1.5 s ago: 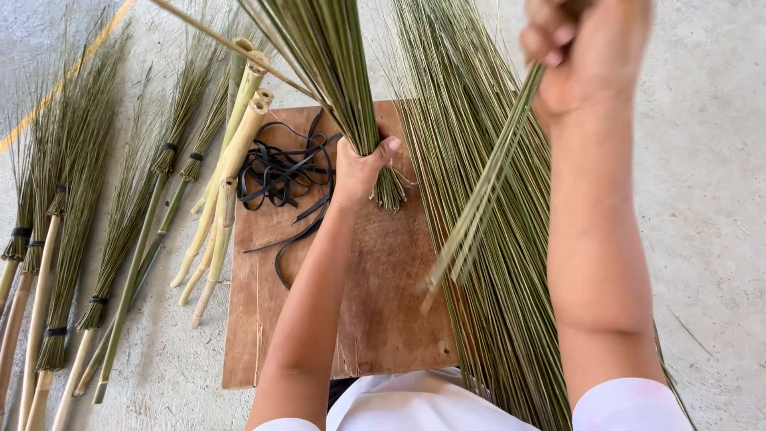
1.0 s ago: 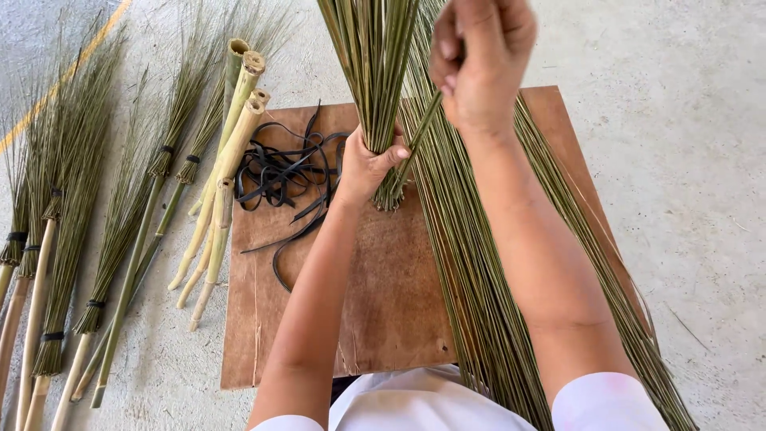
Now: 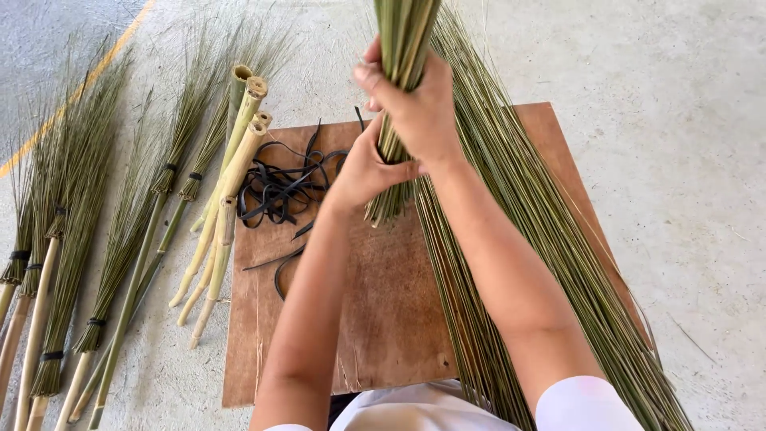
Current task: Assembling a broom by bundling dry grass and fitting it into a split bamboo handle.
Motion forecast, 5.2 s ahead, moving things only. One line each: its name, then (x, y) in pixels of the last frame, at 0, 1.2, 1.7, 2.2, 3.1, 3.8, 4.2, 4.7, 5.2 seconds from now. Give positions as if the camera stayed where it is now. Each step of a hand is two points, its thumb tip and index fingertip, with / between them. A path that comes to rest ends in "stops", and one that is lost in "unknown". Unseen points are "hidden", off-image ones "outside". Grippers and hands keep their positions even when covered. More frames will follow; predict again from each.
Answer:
bundle of green grass stalks: (403, 54) (413, 79) (382, 88) (399, 63) (419, 68) (418, 65) (386, 91) (258, 104) (193, 125)
left hand: (426, 168)/(415, 119) (418, 172)/(389, 154) (407, 186)/(402, 170) (396, 157)/(383, 133) (413, 180)/(386, 163) (416, 190)/(396, 164) (414, 193)/(405, 169) (384, 130)/(373, 121) (322, 151)/(314, 149)
right hand: (357, 74)/(364, 54) (368, 118)/(376, 109) (356, 154)/(355, 147) (358, 124)/(362, 114) (376, 135)/(374, 133) (379, 161)/(376, 157) (368, 173)/(364, 167) (371, 218)/(372, 100) (391, 243)/(366, 215)

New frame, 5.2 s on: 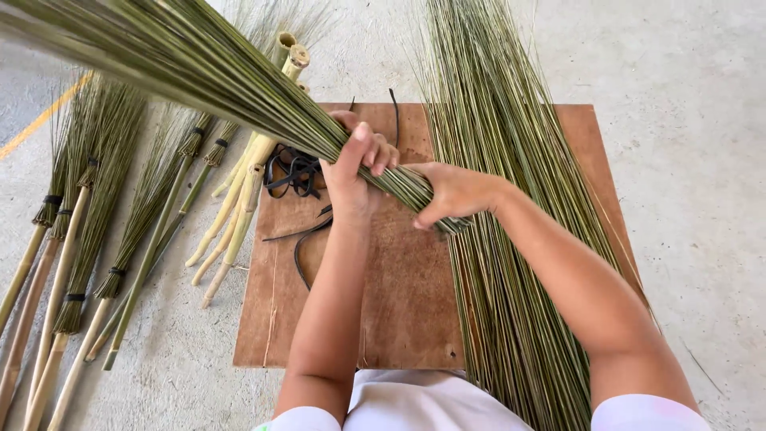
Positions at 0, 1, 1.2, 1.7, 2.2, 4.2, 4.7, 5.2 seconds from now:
bundle of green grass stalks: (239, 90) (206, 166) (217, 140) (195, 213) (209, 219) (217, 168) (218, 163) (226, 180)
bamboo handle pole: (238, 236) (238, 236) (238, 236) (238, 236) (241, 236) hidden (545, 137) hidden
left hand: (363, 129)/(355, 127) (340, 160)/(346, 170) (356, 172)/(360, 184) (293, 179)/(307, 184) (309, 198)/(316, 187) (331, 165)/(332, 143) (346, 165)/(344, 145) (335, 164)/(333, 157)
right hand: (418, 229)/(394, 200) (408, 200)/(399, 176) (418, 236)/(409, 224) (275, 146)/(281, 147) (257, 187)/(260, 183) unknown

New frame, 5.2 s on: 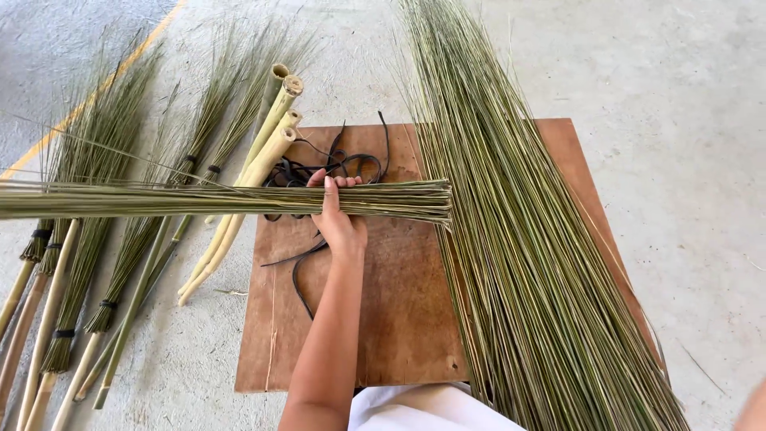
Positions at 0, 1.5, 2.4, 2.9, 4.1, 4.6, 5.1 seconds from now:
bundle of green grass stalks: (221, 200) (212, 211) (215, 181) (215, 185) (219, 193) (218, 211) (221, 190)
left hand: (327, 180)/(325, 173) (330, 186)/(316, 183) (342, 181)/(337, 176) (325, 183)/(316, 178) (323, 192)/(326, 180) (322, 189)/(321, 198) (319, 181)/(312, 180)
right hand: (727, 22)/(713, 10) (404, 217)/(405, 187) (393, 236)/(382, 195) (375, 239)/(371, 191) (382, 233)/(367, 179) (372, 229)/(359, 193) (388, 198)/(380, 180)

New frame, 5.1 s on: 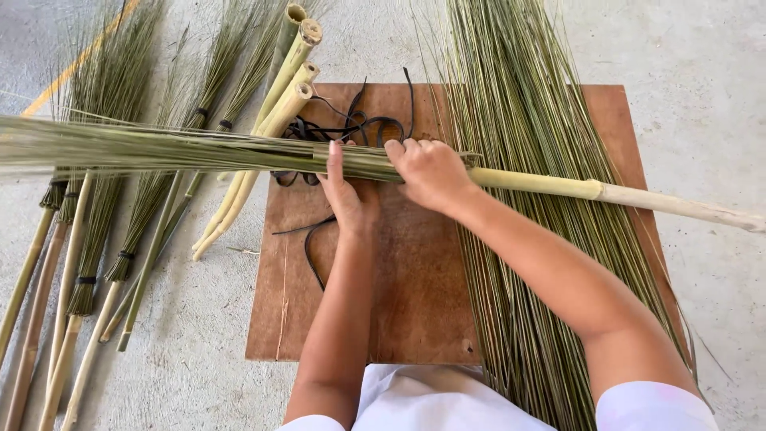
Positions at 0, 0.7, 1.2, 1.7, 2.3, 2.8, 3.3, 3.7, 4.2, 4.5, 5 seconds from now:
bundle of green grass stalks: (227, 152) (228, 167) (234, 159) (240, 166) stops
bamboo handle pole: (545, 184) (544, 180) (542, 168) (549, 172) (547, 168) (548, 167) (552, 170) (552, 172) (549, 170) stops
left hand: (332, 147)/(325, 144) (335, 150)/(335, 156) (338, 146)/(328, 131) (345, 147)/(338, 154) (341, 148)/(330, 149) stops
right hand: (406, 166)/(398, 146) (382, 209)/(374, 143) (398, 169)/(383, 144) (510, 74)/(483, 75) (482, 82)/(461, 91) (458, 122)/(457, 123) (448, 179)/(441, 159) (445, 175)/(441, 158) (450, 180)/(450, 159) (460, 167)/(449, 155) (453, 180)/(439, 151)

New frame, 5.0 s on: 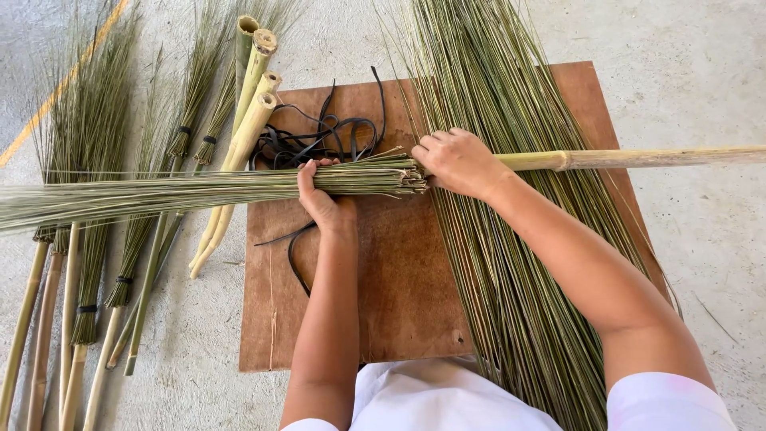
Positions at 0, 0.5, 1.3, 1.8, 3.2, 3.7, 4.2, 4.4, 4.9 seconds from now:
left hand: (312, 163)/(306, 165) (305, 162)/(307, 160) (304, 163)/(304, 164) (303, 163)/(305, 166) (300, 160)/(304, 163) (292, 155)/(285, 156) (301, 160)/(303, 166) stops
right hand: (433, 179)/(416, 151) (431, 166)/(412, 148) (427, 189)/(411, 156) (439, 174)/(413, 155) (385, 169)/(364, 143) (383, 191)/(370, 153) (418, 177)/(385, 148) (412, 183)/(383, 149) (377, 177)/(381, 172)

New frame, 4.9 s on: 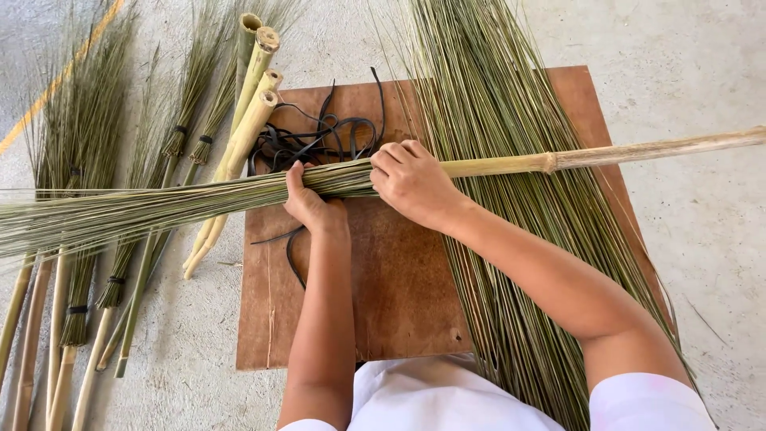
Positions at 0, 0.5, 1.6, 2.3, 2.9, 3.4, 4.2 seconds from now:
left hand: (297, 163)/(300, 169) (302, 164)/(305, 173) (295, 165)/(301, 170) (294, 166)/(301, 169) (294, 165)/(299, 168) (295, 166)/(291, 168) (296, 164)/(281, 163)
right hand: (375, 178)/(379, 173) (393, 186)/(394, 170) (422, 183)/(401, 148) (420, 191)/(403, 151) (406, 206)/(382, 146) (455, 192)/(427, 149) (393, 190)/(375, 128)

